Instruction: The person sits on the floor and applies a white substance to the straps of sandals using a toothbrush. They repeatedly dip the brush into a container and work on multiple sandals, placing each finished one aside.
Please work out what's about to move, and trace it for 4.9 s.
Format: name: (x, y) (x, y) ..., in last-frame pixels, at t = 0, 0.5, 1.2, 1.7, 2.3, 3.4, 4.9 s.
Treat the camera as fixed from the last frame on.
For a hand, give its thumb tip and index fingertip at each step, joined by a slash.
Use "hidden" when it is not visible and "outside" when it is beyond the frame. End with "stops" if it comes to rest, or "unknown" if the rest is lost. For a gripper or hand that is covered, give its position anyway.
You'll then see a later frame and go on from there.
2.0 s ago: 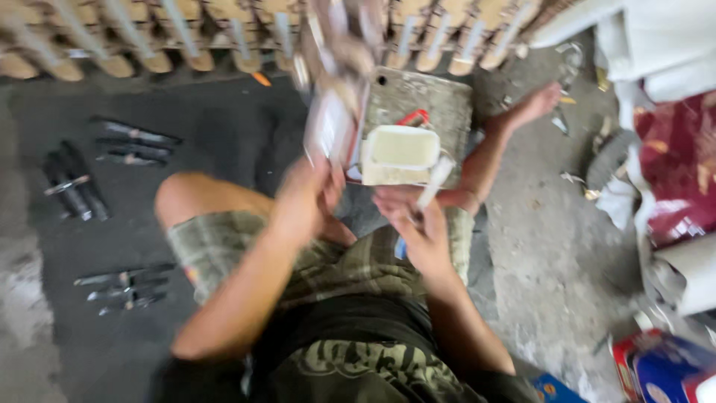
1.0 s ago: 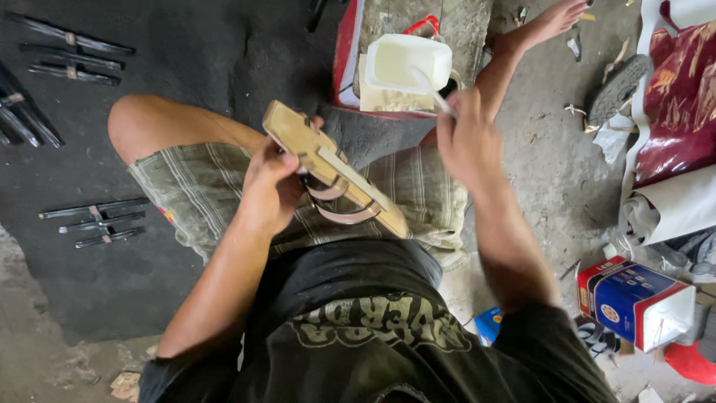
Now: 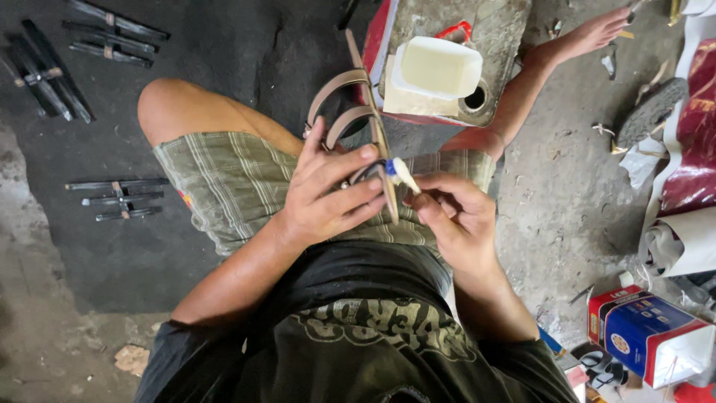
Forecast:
tan sandal with pink straps: (367, 125) (362, 123) (372, 133) (393, 169) (400, 189) (410, 230) (366, 209)
white and blue toothbrush: (418, 193) (437, 184) (432, 193) (438, 200) (442, 214) (463, 214) (515, 120)
left hand: (384, 193)/(375, 180) (384, 193)/(384, 183) (389, 203)/(388, 194) (400, 226)/(388, 174) (405, 246)/(389, 156) (396, 248)/(404, 155) (337, 153)/(354, 120)
right hand: (421, 201)/(423, 182) (435, 187)/(439, 174) (432, 196)/(433, 183) (431, 203)/(436, 193) (437, 212)/(440, 204) (463, 214)/(467, 207) (480, 111)/(477, 108)

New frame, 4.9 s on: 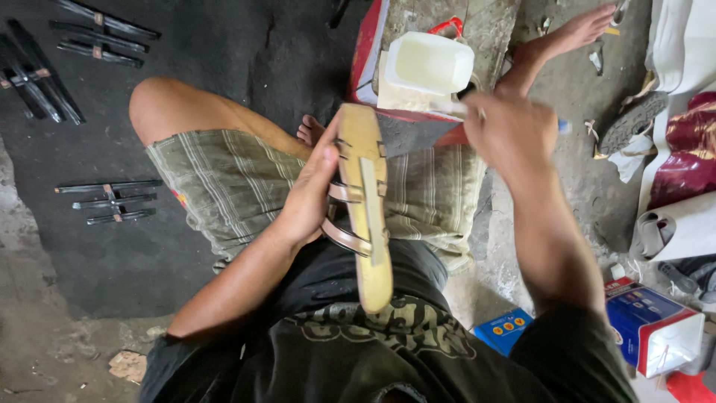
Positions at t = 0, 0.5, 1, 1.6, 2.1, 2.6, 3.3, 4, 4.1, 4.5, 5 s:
tan sandal with pink straps: (362, 204) (398, 216) (399, 218) (400, 216) (398, 215) (395, 209) (371, 202) (383, 225) (371, 205) (368, 156) (374, 157)
white and blue toothbrush: (506, 114) (444, 173) (449, 183) (452, 194) (449, 209) (450, 225) (419, 251) (469, 68) (473, 71) (451, 171) (438, 198)
left hand: (333, 148)/(349, 115) (385, 183)/(381, 124) (391, 188)/(385, 123) (392, 192)/(384, 127) (386, 187)/(374, 127) (377, 171)/(370, 116) (340, 156)/(350, 108) (342, 280)/(361, 159) (338, 251)/(347, 142) (368, 209)/(324, 100) (381, 220)/(329, 102)
right hand: (472, 106)/(469, 103) (438, 177)/(441, 168) (447, 182)/(450, 174) (449, 192)/(453, 184) (441, 210)/(444, 201) (447, 225)/(448, 215) (423, 238)/(423, 233) (449, 65)/(445, 59) (453, 71)/(451, 64) (450, 168)/(444, 159) (433, 197)/(434, 189)

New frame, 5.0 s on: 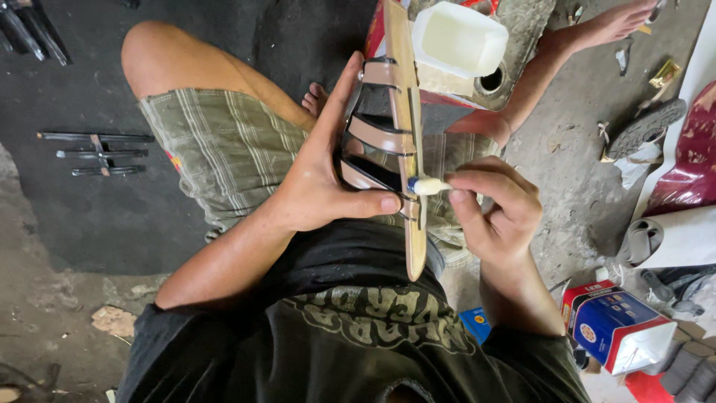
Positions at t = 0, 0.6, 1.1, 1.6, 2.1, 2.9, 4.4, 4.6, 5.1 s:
tan sandal with pink straps: (397, 134) (409, 140) (397, 130) (392, 125) (395, 123) (421, 102) (403, 117) (405, 116) (413, 139)
white and blue toothbrush: (459, 187) (465, 182) (466, 219) (458, 220) (463, 224) (518, 151) (442, 189) (446, 191) (449, 184)
left hand: (396, 204)/(354, 67) (405, 214)/(360, 73) (400, 190)/(337, 58) (397, 183)/(334, 59) (399, 177)/(337, 50) (413, 130)/(406, 63) (381, 145)/(397, 141) (395, 152)/(398, 132) (402, 167)/(404, 109)
right hand: (453, 185)/(456, 177) (465, 184)/(469, 174) (462, 214)/(464, 204) (454, 215)/(454, 208) (460, 221)/(462, 213) (473, 140)/(491, 130) (435, 194)/(438, 182) (440, 191)/(443, 182) (445, 185)/(449, 174)

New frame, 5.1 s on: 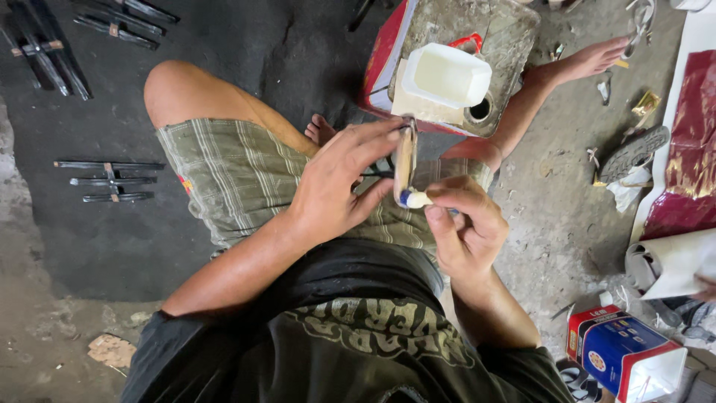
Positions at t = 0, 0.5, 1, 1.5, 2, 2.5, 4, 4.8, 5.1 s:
tan sandal with pink straps: (404, 162) (420, 196) (414, 201) (409, 202) (412, 201) (416, 215) (388, 214) (379, 146) (387, 156)
white and blue toothbrush: (439, 203) (476, 152) (474, 165) (471, 180) (475, 186) (491, 162) (495, 79) (453, 192) (440, 197)
left hand: (396, 187)/(395, 136) (408, 207)/(433, 136) (415, 197)/(428, 116) (414, 185)/(428, 105) (410, 176)/(423, 103) (420, 190)/(438, 117) (381, 161)/(399, 129) (364, 129)/(356, 76) (379, 145)/(370, 89)
right hand: (435, 203)/(439, 194) (475, 160)/(481, 142) (471, 168)/(479, 156) (461, 179)/(470, 168) (472, 185)/(478, 178) (487, 165)/(496, 155) (495, 96)/(495, 81) (452, 190)/(450, 179) (439, 200)/(438, 191)

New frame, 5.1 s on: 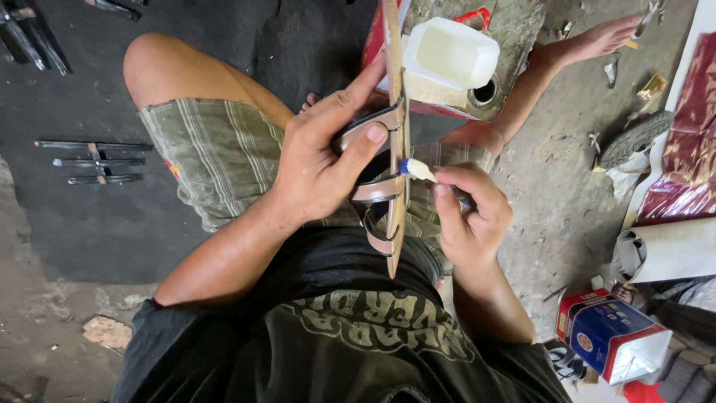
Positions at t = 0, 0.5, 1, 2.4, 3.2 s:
tan sandal with pink straps: (389, 140) (393, 143) (391, 141) (384, 153) (399, 146)
white and blue toothbrush: (443, 184) (447, 193) (448, 205) (439, 237) (497, 143)
left hand: (381, 128)/(372, 64) (382, 135)/(376, 72) (383, 131)/(375, 67) (375, 115)/(366, 59) (381, 176)/(334, 80)
right hand: (441, 187)/(441, 177) (445, 196)/(450, 187) (445, 205)/(449, 195) (438, 233)/(442, 227) (503, 147)/(489, 109)

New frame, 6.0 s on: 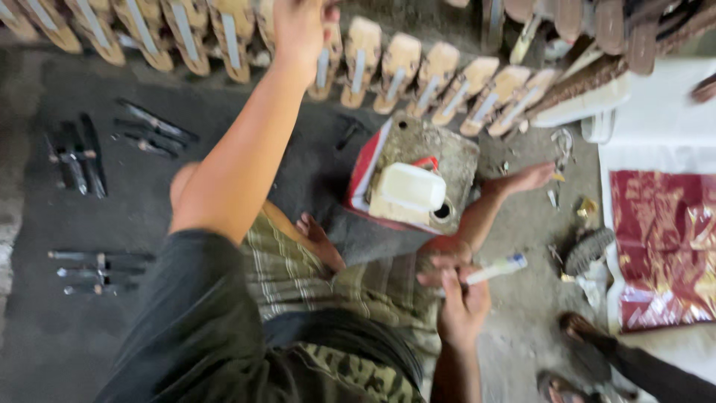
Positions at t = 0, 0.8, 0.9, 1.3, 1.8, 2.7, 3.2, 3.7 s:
white and blue toothbrush: (475, 276) (417, 275) (409, 280) (447, 212) (466, 243) (410, 276) (411, 287) (415, 288)
tan sandal with pink straps: hidden (367, 226) (360, 236) (344, 242) (340, 234) (359, 227) (365, 239) (382, 270)
left hand: outside/(341, 11) (345, 220)/(348, 183) (359, 232)/(355, 183) (355, 279)/(329, 212) (354, 271)/(328, 220) (358, 280)/(373, 274) (372, 288)/(374, 268) (379, 319)/(376, 257)
right hand: (450, 272)/(452, 269) (380, 297)/(403, 285) (375, 305)/(399, 288) (437, 212)/(436, 204) (448, 237)/(444, 229) (406, 278)/(409, 269) (406, 290)/(409, 281) (411, 288)/(412, 283)

